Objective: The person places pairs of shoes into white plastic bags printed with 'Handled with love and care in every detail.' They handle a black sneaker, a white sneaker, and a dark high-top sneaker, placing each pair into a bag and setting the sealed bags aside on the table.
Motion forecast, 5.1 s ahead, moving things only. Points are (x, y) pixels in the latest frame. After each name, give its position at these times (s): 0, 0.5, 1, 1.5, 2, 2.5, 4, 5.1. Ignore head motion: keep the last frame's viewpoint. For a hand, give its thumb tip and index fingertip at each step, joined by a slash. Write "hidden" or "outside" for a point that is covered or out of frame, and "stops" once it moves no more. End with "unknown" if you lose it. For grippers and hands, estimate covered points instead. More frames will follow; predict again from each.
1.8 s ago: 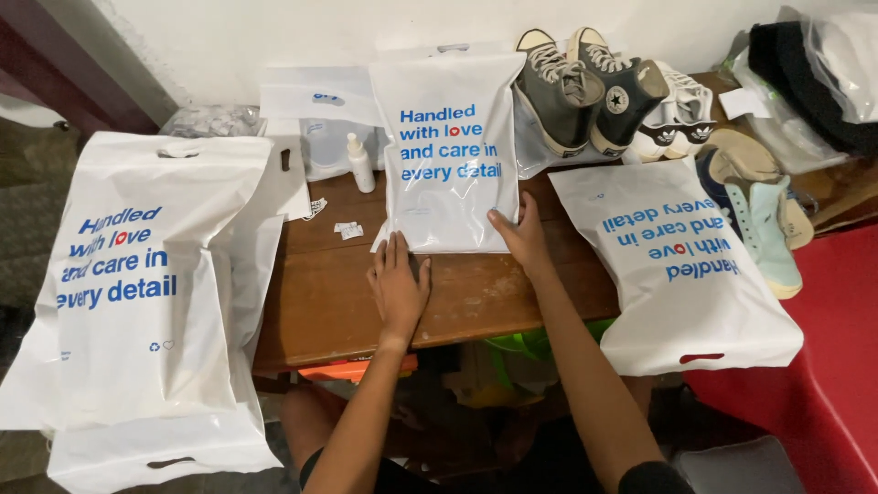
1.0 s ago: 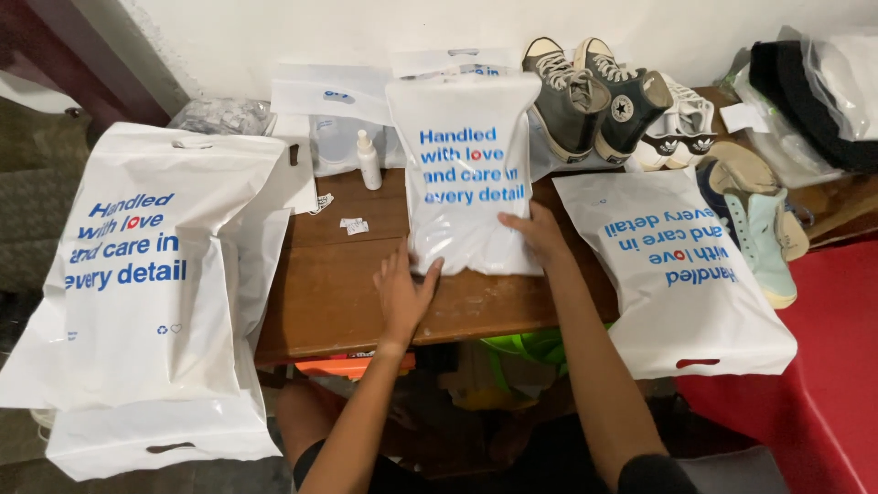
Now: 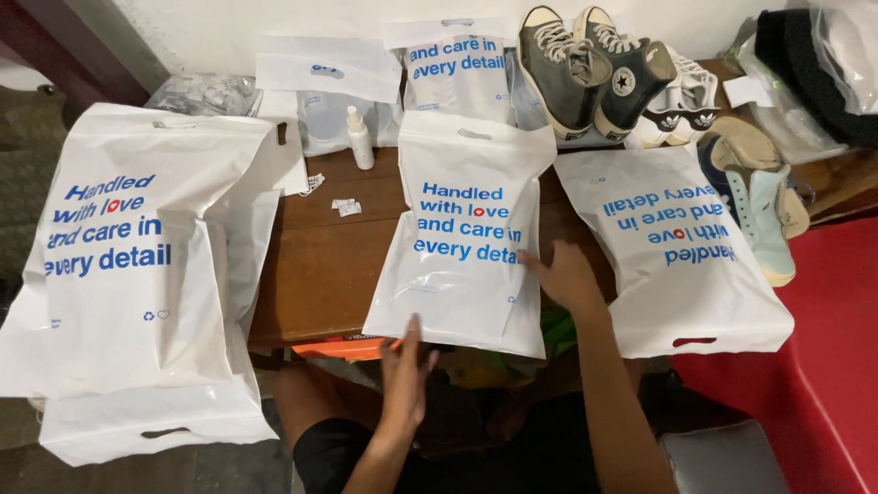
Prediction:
filled white printed plastic bag: (464, 233) (467, 232) (443, 263) (435, 272) (441, 275) (479, 277) (474, 84) (474, 82)
left hand: (411, 324)/(404, 333) (439, 315)/(453, 308) (380, 303)/(396, 318) (353, 333)/(354, 342) (408, 340)/(396, 321) (396, 242)/(401, 251) (457, 42)/(436, 7) (475, 220)/(471, 196)
right hand: (516, 252)/(554, 247) (468, 173)/(480, 149) (470, 205)/(485, 207) (438, 213)/(440, 177) (409, 229)/(430, 224) (476, 252)/(474, 229) (509, 72)/(534, 53) (516, 237)/(519, 217)

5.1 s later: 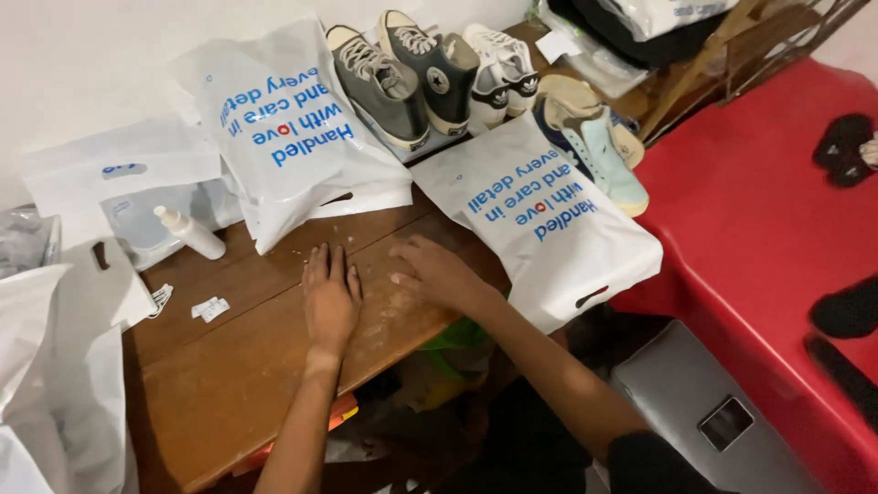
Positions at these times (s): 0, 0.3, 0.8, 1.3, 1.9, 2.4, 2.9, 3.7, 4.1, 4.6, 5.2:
pair of white sneakers: (499, 74) (499, 74) (499, 74) (504, 69) (498, 64) (522, 7) (454, 113) (316, 330) (316, 329) (322, 325) (322, 325)
small white silica gel packet: (204, 309) (204, 309) (204, 309) (204, 309) (204, 309) (204, 309) (204, 309) (204, 309) (222, 307) (176, 296) (308, 320)
small white silica gel packet: (215, 310) (215, 310) (215, 310) (215, 310) (215, 310) (215, 310) (215, 310) (215, 310) (227, 307) (181, 291) (370, 278)
left hand: (353, 270)/(339, 247) (351, 269)/(340, 248) (347, 266)/(338, 248) (349, 263)/(340, 242) (351, 261)/(344, 241) (351, 263)/(342, 241) (330, 283)/(328, 267) (188, 334)/(179, 314) (221, 315)/(222, 299) (195, 301)/(186, 297) (310, 326)/(313, 312)
right hand: (394, 278)/(391, 254) (477, 201)/(468, 187) (462, 47)/(477, 53) (513, 55)/(531, 47) (505, 67)/(514, 66) outside unknown

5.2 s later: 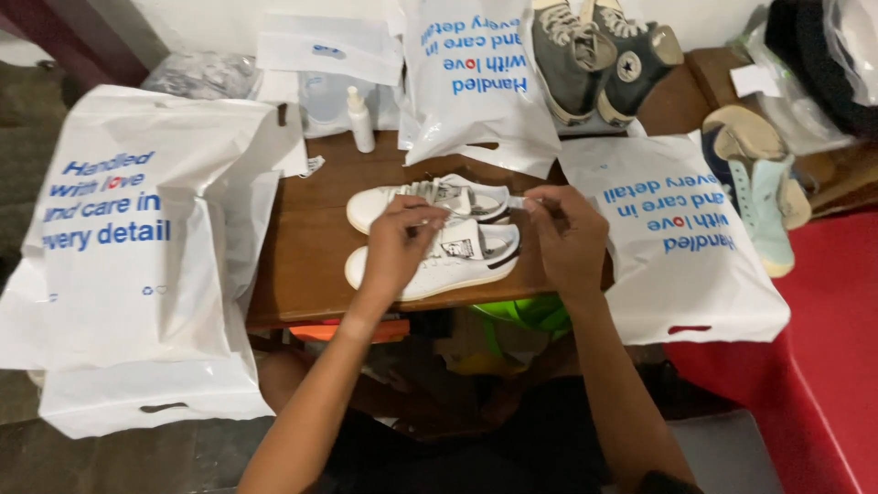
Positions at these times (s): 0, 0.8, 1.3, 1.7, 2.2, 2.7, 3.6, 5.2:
white printed plastic bag with cut-out handle: (285, 137) (285, 137) (285, 137) (285, 137) (291, 144) (279, 116) (274, 113) hidden
small white silica gel packet: (517, 202) (498, 181) hidden hidden hidden hidden hidden hidden
left hand: (441, 225)/(449, 215) (403, 206)/(403, 185) (304, 201)/(301, 181) (308, 202)/(307, 182) (313, 198)/(307, 178) (317, 176)/(297, 157) (306, 159)/(299, 177) (303, 151)/(296, 171)
right hand: (525, 201)/(523, 195) (505, 178)/(507, 172) (388, 151)/(379, 136) (316, 157)/(314, 149) (294, 150)/(309, 150) (280, 133)/(290, 132) (252, 97)/(253, 87) unknown

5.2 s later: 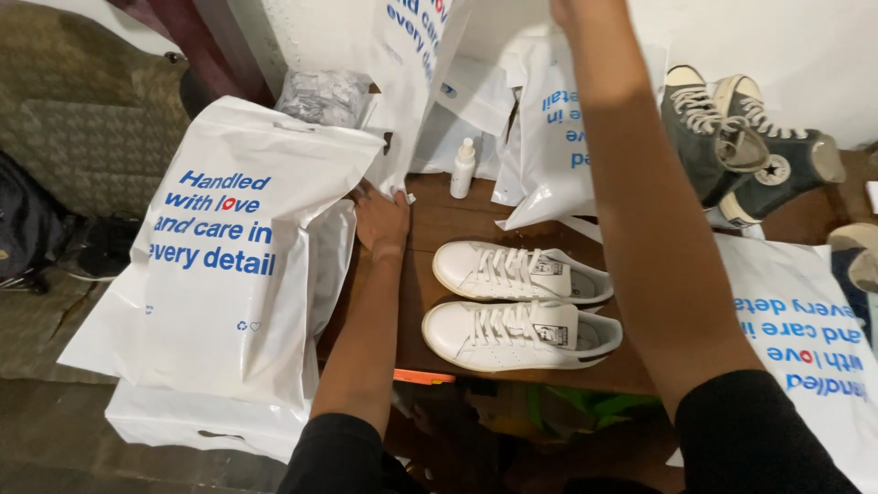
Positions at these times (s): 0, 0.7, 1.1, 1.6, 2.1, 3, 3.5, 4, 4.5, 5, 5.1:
white printed plastic bag with cut-out handle: hidden (610, 187) (585, 304) (573, 366) (552, 362) (550, 375) (531, 367) (528, 378) (512, 382) stops
left hand: (397, 185)/(382, 200) (437, 205)/(463, 201) (422, 288)/(405, 275) (622, 351)/(619, 321) (653, 350)/(665, 309) (627, 380)/(639, 311) (636, 353)/(644, 304) (660, 339)/(642, 312) (662, 327)/(640, 316) (647, 304)/(632, 312) (642, 300)/(635, 312)

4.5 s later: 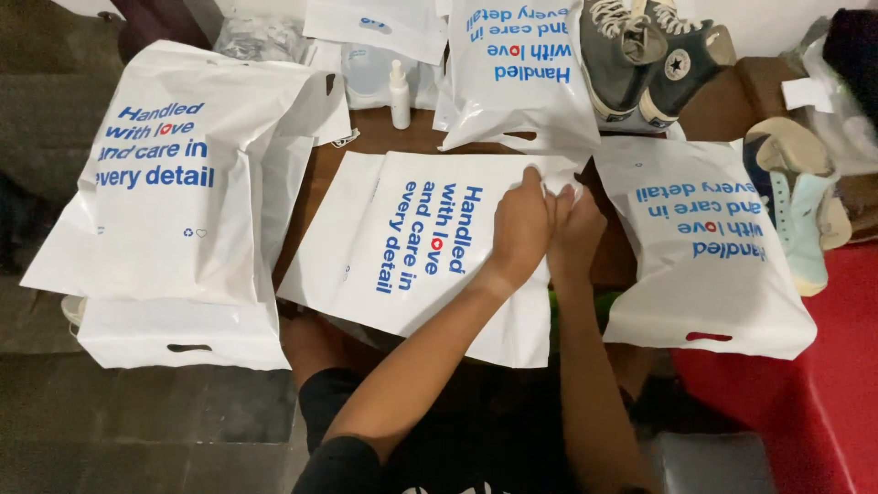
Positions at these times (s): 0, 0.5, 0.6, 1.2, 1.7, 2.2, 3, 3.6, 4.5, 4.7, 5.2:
pair of white sneakers: hidden hidden hidden hidden hidden hidden (498, 246) (656, 192) (606, 236) (582, 240) (565, 241)
white printed plastic bag with cut-out handle: (428, 250) (426, 247) (426, 248) (435, 231) (425, 237) (438, 227) (421, 203) (418, 227) (408, 222) (405, 218) (401, 224)
left hand: (557, 192)/(543, 190) (545, 176)/(539, 190) (543, 175)/(543, 191) (542, 190)/(526, 182) (500, 196)/(493, 184) (425, 187)/(439, 169) (365, 174)/(382, 149) (434, 207)/(449, 203) (506, 192)/(513, 195) (514, 177)/(513, 189) (511, 183)/(507, 196)
right hand: (572, 185)/(556, 212) (561, 174)/(544, 200) (564, 179)/(544, 199) (557, 177)/(549, 202) (536, 216)/(558, 206) (532, 212)/(539, 198) (514, 216)/(506, 204) (756, 204)/(738, 178) (675, 250)/(665, 243) (647, 257)/(644, 246) (611, 257)/(611, 252)

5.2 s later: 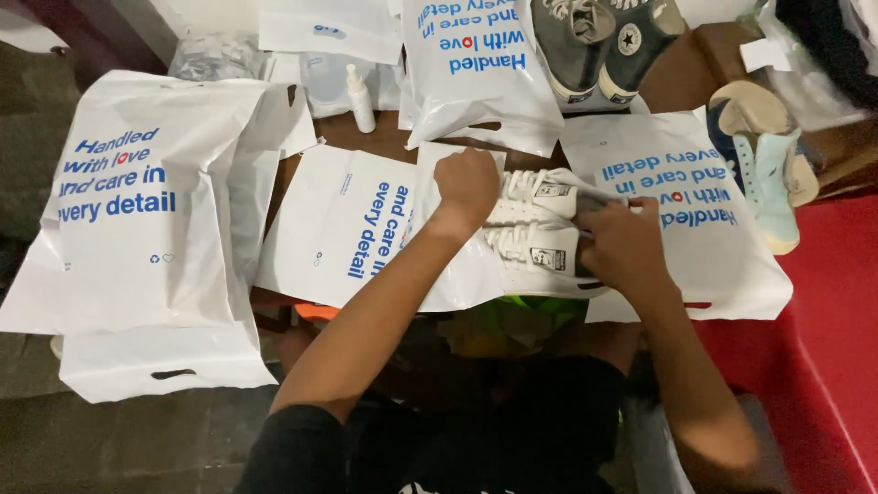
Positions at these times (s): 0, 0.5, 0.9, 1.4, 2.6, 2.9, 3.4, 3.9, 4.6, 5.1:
pair of white sneakers: (538, 231) (523, 230) (508, 224) (515, 220) (514, 217) (517, 222) (521, 221) (521, 221) (515, 227) (517, 233)
white printed plastic bag with cut-out handle: (377, 231) (380, 229) (379, 227) (386, 234) (397, 247) (386, 226) (389, 221) (387, 223) stops
left hand: (480, 177)/(477, 191) (480, 172)/(474, 190) (484, 243)/(473, 252) (480, 288)/(491, 305) (472, 152)/(467, 152) (494, 145)/(485, 144) (489, 284)/(493, 312) (491, 282)/(502, 295) (498, 289)/(508, 300) (469, 279)/(465, 284)
right hand: (585, 241)/(585, 236) (544, 235)/(538, 231) (524, 234)/(523, 227) (534, 221)/(524, 216) (530, 211)/(517, 212) (512, 216)/(508, 220) (533, 155)/(513, 145) (501, 154)/(492, 144) (494, 152)/(491, 144) (485, 164)/(474, 148)

